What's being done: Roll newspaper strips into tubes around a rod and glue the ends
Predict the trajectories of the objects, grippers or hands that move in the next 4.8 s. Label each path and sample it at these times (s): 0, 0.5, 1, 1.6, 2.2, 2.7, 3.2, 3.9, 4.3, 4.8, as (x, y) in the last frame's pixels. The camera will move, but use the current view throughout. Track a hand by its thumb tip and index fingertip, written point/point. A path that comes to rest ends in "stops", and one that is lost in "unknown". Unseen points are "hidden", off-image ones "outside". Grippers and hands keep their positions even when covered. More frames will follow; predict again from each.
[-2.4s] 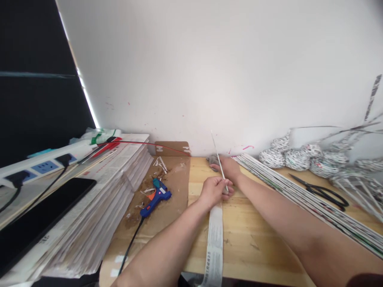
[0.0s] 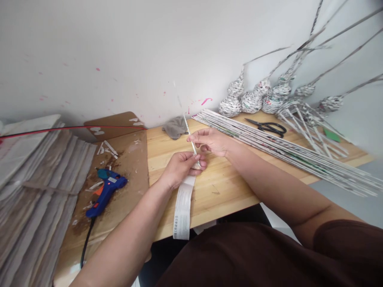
left hand: (204, 155)/(205, 158) (207, 158)/(208, 160) (208, 158)/(209, 161) (207, 157)/(209, 161) (210, 161)/(212, 165) stops
right hand: (190, 138)/(192, 142) (190, 136)/(190, 142) (191, 136)/(196, 141) (192, 137)/(191, 142) (194, 132)/(193, 138) (195, 132)/(194, 137) (194, 131)/(193, 137) (196, 132)/(197, 136) (195, 133)/(200, 139) (196, 135)/(195, 141)

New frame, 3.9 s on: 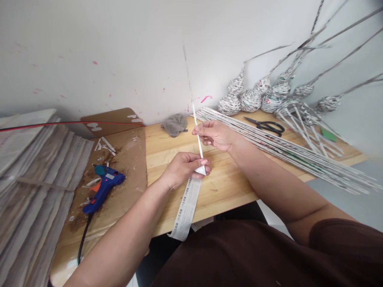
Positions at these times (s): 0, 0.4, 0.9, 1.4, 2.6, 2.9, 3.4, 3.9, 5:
newspaper strip rolled into a tube: (200, 147) (201, 147) (198, 145) (202, 144) (199, 130) (193, 131) (184, 138) (200, 150) (186, 173)
left hand: (209, 160)/(210, 164) (209, 160)/(209, 164) (209, 159)/(209, 163) (209, 160)/(209, 164) (206, 161)/(207, 163) (199, 172)/(200, 173) (179, 187)/(183, 189) (130, 173)/(138, 169) (156, 172)/(160, 172)
right hand: (195, 129)/(197, 134) (195, 130)/(199, 136) (195, 132)/(194, 138) (196, 127)/(199, 135) (196, 140)/(195, 143) (191, 150)/(192, 152) (174, 182)/(175, 173) (180, 165)/(187, 163) (188, 183)/(181, 173)

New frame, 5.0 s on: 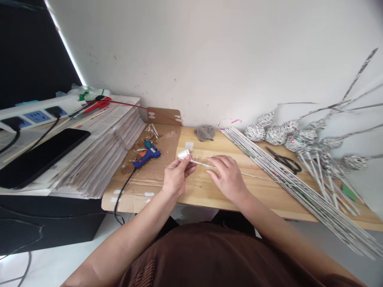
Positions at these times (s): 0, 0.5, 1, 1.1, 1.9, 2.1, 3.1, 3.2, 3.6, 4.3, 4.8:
newspaper strip rolled into a tube: (208, 166) (205, 170) (203, 173) (202, 174) (220, 189) (220, 188) (217, 193) (218, 195) (218, 200) (211, 197) (206, 187)
finished thin newspaper tube: hidden hidden (254, 174) (254, 174) (256, 160) (256, 155) hidden hidden hidden hidden hidden
left hand: (191, 156)/(191, 158) (188, 158)/(188, 159) (186, 159)/(184, 163) (185, 159)/(184, 162) (178, 162)/(179, 161) (178, 163)/(179, 162) (177, 158)/(180, 161) (177, 159)/(180, 161) (178, 160)/(180, 162) (179, 162)/(181, 163) (176, 159)/(178, 161)
right hand: (207, 173)/(204, 164) (201, 170)/(201, 175) (197, 176)/(200, 177) (197, 175)/(200, 179) (255, 161)/(255, 162) (255, 152)/(255, 154) (219, 189)/(217, 200) (216, 189)/(213, 200) (202, 188)/(200, 195) (191, 179)/(191, 187) (207, 185)/(209, 192)

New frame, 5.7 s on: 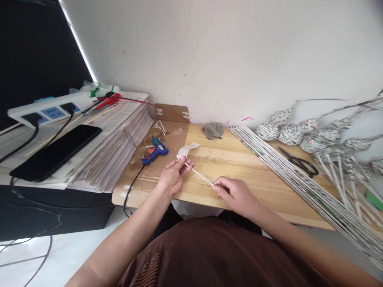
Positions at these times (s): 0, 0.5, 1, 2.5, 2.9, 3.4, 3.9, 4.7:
newspaper strip rolled into a tube: (214, 187) (215, 188) (215, 188) (231, 200) (231, 202) (217, 187) (225, 201) (214, 188)
left hand: (184, 158)/(186, 159) (185, 159)/(186, 160) (185, 159)/(187, 160) (194, 163)/(195, 164) (195, 165)/(196, 166) stops
right hand: (214, 188)/(216, 192) (214, 185)/(213, 195) (212, 185)/(214, 195) (212, 182)/(208, 193) (211, 183)/(209, 193) (208, 185)/(209, 189) (207, 181)/(205, 191) (205, 183)/(207, 190)

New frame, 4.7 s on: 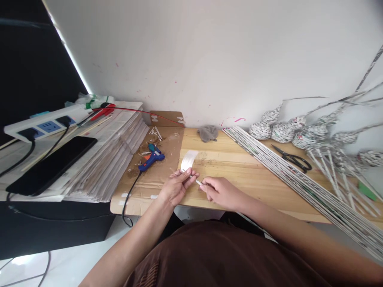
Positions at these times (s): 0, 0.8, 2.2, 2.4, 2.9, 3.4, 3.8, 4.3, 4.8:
newspaper strip rolled into a tube: (209, 190) (210, 191) (207, 189) (205, 187) (200, 182) (201, 176) (201, 180) stops
left hand: (190, 170)/(191, 170) (190, 169)/(191, 168) (186, 167)/(187, 167) (188, 167)/(187, 168) (179, 159)/(180, 161) (183, 168)/(183, 166) (189, 167)/(190, 168) (188, 166)/(189, 169) (187, 167)/(186, 168)
right hand: (201, 186)/(203, 192) (200, 182)/(202, 195) (198, 181)/(200, 193) (194, 183)/(197, 189) (191, 177)/(187, 174) (194, 171)/(190, 168) (193, 173)/(194, 175) (192, 176)/(195, 182) (194, 180)/(201, 185)

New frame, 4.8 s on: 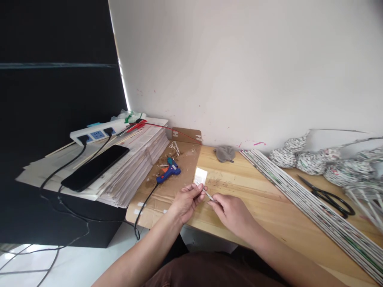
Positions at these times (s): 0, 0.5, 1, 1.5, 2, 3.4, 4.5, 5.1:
newspaper strip rolled into a tube: (214, 202) (219, 211) (229, 224) (222, 214) (234, 233) (225, 209) (231, 227) (225, 216)
left hand: (203, 186)/(202, 187) (202, 187)/(201, 188) (200, 185)/(201, 186) (200, 187)/(201, 185) (200, 187)/(201, 185) (194, 179)/(197, 179) (189, 174)/(192, 174) (181, 170)/(185, 170)
right hand: (209, 201)/(216, 209) (209, 200)/(212, 213) (210, 200)/(210, 213) (210, 206)/(213, 213) (211, 202)/(210, 217) (211, 202)/(213, 208) (215, 201)/(210, 216) (222, 211)/(225, 230)

